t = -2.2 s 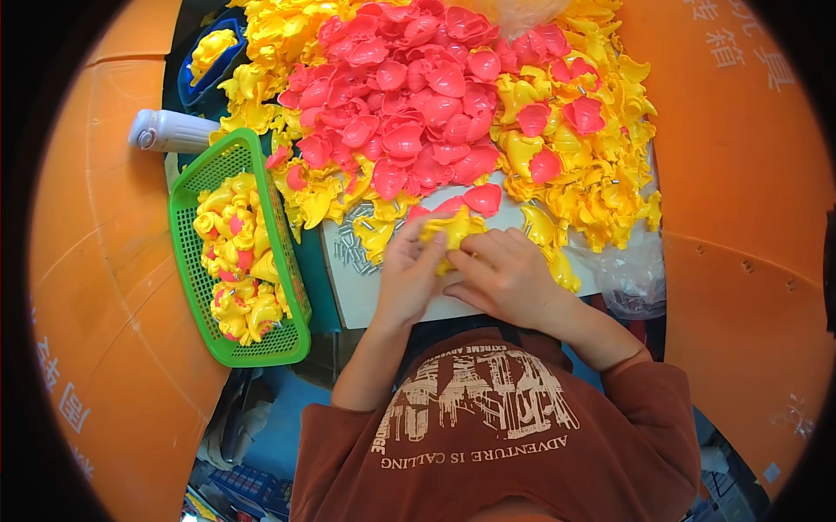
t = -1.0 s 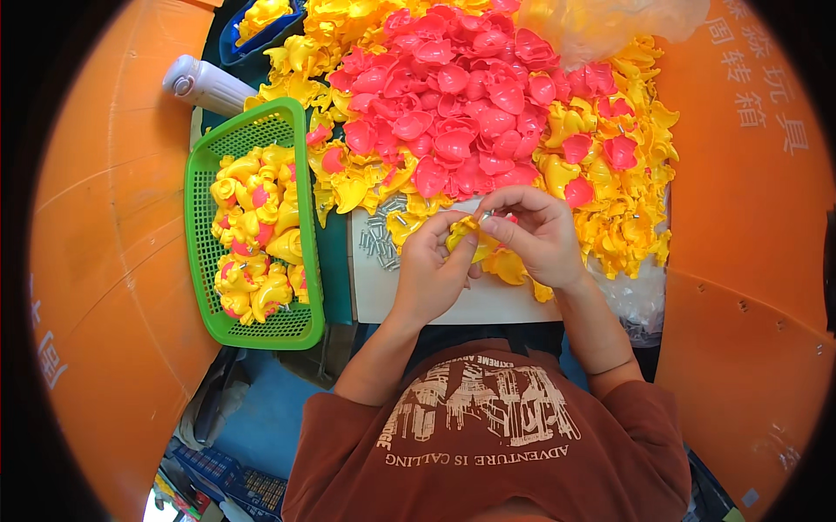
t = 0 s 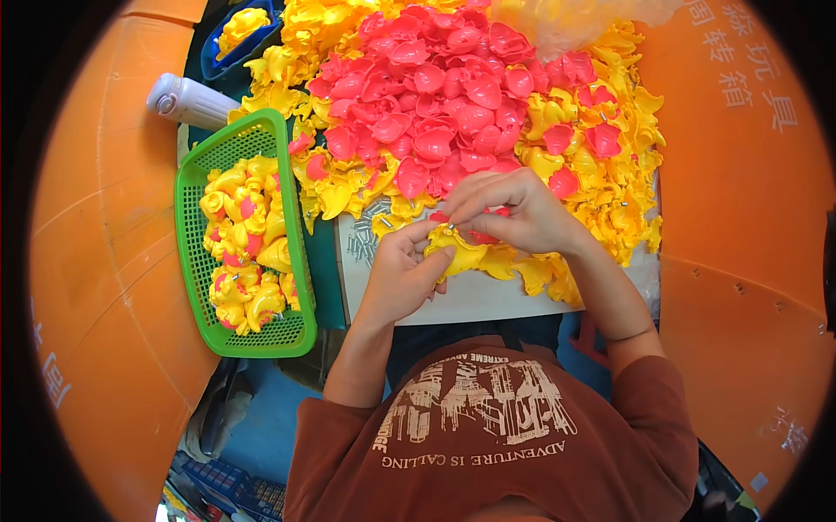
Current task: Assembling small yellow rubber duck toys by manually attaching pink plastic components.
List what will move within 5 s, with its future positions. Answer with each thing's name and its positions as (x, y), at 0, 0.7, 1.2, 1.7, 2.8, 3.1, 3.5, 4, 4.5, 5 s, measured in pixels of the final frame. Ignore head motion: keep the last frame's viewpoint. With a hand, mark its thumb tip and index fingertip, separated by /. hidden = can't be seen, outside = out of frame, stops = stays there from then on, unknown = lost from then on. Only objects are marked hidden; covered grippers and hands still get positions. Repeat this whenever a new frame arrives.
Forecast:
yellow duck half shell (base): (456, 251) (444, 217) (464, 216) (462, 204) (471, 209) (469, 204) (455, 204) (376, 212) (400, 213) (452, 223)
small metal pin: (449, 227) (427, 193) (451, 202) (441, 193) (461, 197) (456, 192) (436, 198) (350, 199) (375, 195) (436, 190)
pink plastic duck piece: (485, 235) (491, 220) (496, 234) (462, 222) (464, 231) (459, 225) (447, 229) (360, 234) (378, 231) (437, 232)
left hand: (455, 249)/(460, 237) (461, 214)/(444, 195) (490, 219)/(459, 195) (419, 195)/(464, 180) (431, 198)/(476, 181) (430, 203)/(469, 180) (429, 210)/(457, 186) (337, 214)/(367, 184) (358, 209)/(396, 188) (414, 204)/(450, 191)
right hand: (472, 229)/(465, 226) (507, 244)/(508, 236) (497, 204)/(493, 219) (478, 234)/(487, 227) (480, 243)/(487, 231) (473, 238)/(480, 226) (459, 242)/(469, 229) (428, 199)/(427, 186) (438, 183)/(440, 175) (477, 207)/(484, 197)

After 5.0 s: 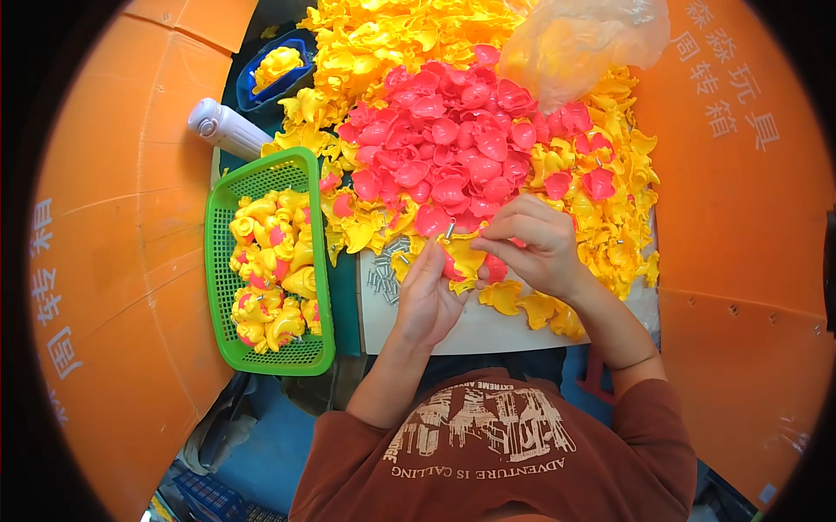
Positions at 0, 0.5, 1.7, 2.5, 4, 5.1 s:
yellow duck half shell (base): (462, 260) (475, 265) (476, 271) (489, 282) hidden (456, 234)
small metal pin: (449, 231) (466, 230) (467, 238) hidden hidden (426, 214)
pink plastic duck piece: (449, 266) (461, 268) (465, 278) (475, 289) hidden (441, 247)
yellow duck half shell (second): (402, 265) (402, 265) (402, 265) (402, 265) (394, 264) (498, 228)
left hand: (430, 243)/(462, 232) (443, 240)/(477, 233) (446, 250)/(476, 233) (462, 264)/(490, 249) unknown
right hand: (484, 245)/(491, 237) (488, 246)/(482, 236) (491, 256)/(482, 239) (471, 248)/(462, 243) (406, 281)/(404, 271) (492, 255)/(495, 199)

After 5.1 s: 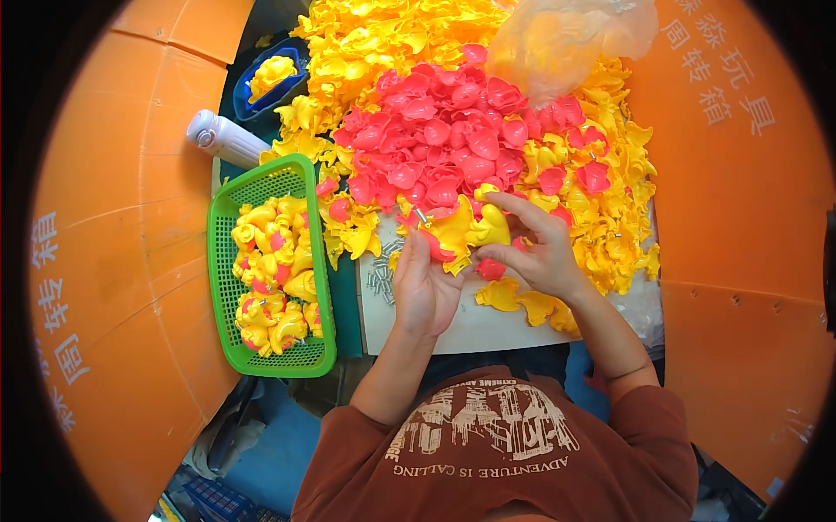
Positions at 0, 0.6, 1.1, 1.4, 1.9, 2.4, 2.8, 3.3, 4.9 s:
yellow duck half shell (base): (451, 234) (461, 243) (309, 271) (312, 264) (447, 241) (475, 248) (473, 252) (467, 251) (489, 240)
small metal pin: (421, 215) (445, 214) (281, 273) (282, 268) (427, 210) (463, 211) (458, 213) (454, 214) (472, 215)
pink plastic duck piece: (436, 247) (450, 252) (306, 290) (306, 283) (435, 243) (468, 253) (464, 249) (464, 255) (474, 252)
yellow duck half shell (second): (490, 226) (489, 238) (404, 272) stops
yellow duck half shell (third): hidden hidden (359, 236) (356, 239) (467, 227) (486, 247) (484, 249) (474, 247) (493, 237)
left hand: (411, 230)/(434, 203) (428, 226)/(455, 211) (283, 287)/(300, 252) (282, 283)/(298, 249) (409, 221)/(452, 202) (440, 224)/(469, 204) (437, 227)/(468, 207) (436, 230)/(467, 207) (492, 255)/(473, 206)
right hand: (487, 253)/(488, 197) (496, 264)/(495, 207) (417, 245)/(415, 235) (373, 244)/(379, 243) (485, 224)/(484, 190) (492, 292)/(490, 230) (491, 293)/(490, 236) (483, 290)/(478, 235) (513, 218)/(501, 198)

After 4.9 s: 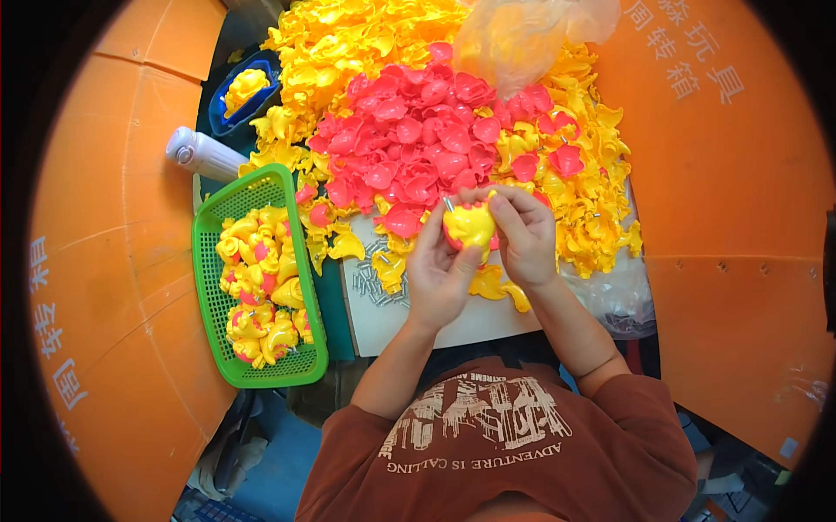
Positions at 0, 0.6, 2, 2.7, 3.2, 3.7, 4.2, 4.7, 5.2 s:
yellow duck half shell (base): (468, 228) (407, 212) (264, 266) (421, 201) (365, 225) hidden hidden hidden hidden
small metal pin: (448, 205) (376, 203) (240, 265) (386, 201) hidden hidden hidden hidden hidden
yellow duck half shell (third): (470, 223) (410, 205) (263, 261) (418, 194) (363, 219) hidden hidden hidden hidden
yellow plastic basket: hidden (619, 372) (556, 210) (527, 221) stops
handful of pink plastic pieces: hidden hidden hidden hidden hidden (438, 106) (421, 100) (458, 113) (521, 221)
left hand: (472, 242)/(449, 197) (403, 221)/(396, 194) (259, 281)/(250, 267) (427, 209)/(398, 200) (370, 241)/(322, 229) (312, 218)/(270, 176) (414, 139)/(395, 90) (455, 145)/(455, 93) (515, 268)/(513, 208)
right hand: (489, 204)/(475, 186) (506, 240)/(504, 182) (597, 168)/(589, 143) (457, 212)/(450, 239) (440, 230)/(428, 234) (457, 148)/(447, 78) (425, 138)/(409, 84) (473, 136)/(469, 86) (553, 256)/(532, 217)

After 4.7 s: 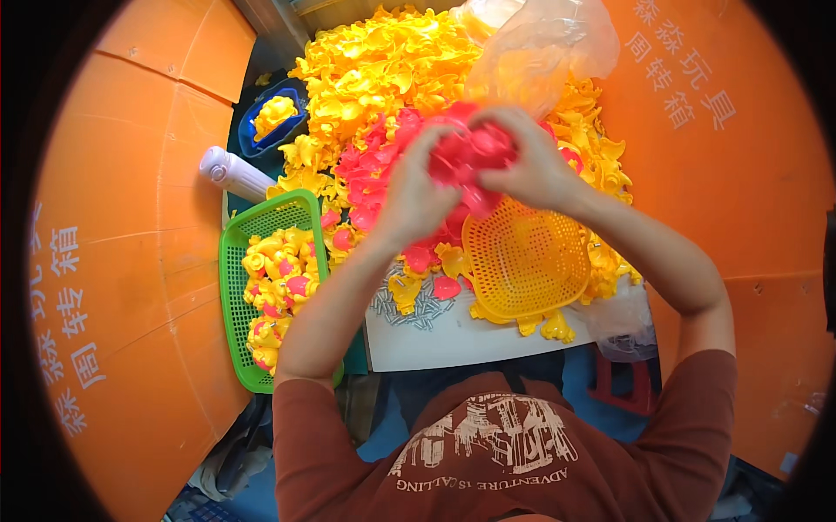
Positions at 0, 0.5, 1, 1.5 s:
handful of pink plastic pieces: (470, 154) (527, 252) (515, 266) (526, 264)
small clump of yellow plastic shells: hidden (566, 198) (547, 214) hidden
left hand: (467, 183)/(467, 135) (519, 295)/(520, 240) (476, 252)/(464, 228) (477, 251)/(475, 243)
right hand: (483, 175)/(480, 129) (555, 285)/(537, 249) (558, 225)/(545, 196) (577, 145)/(578, 107)

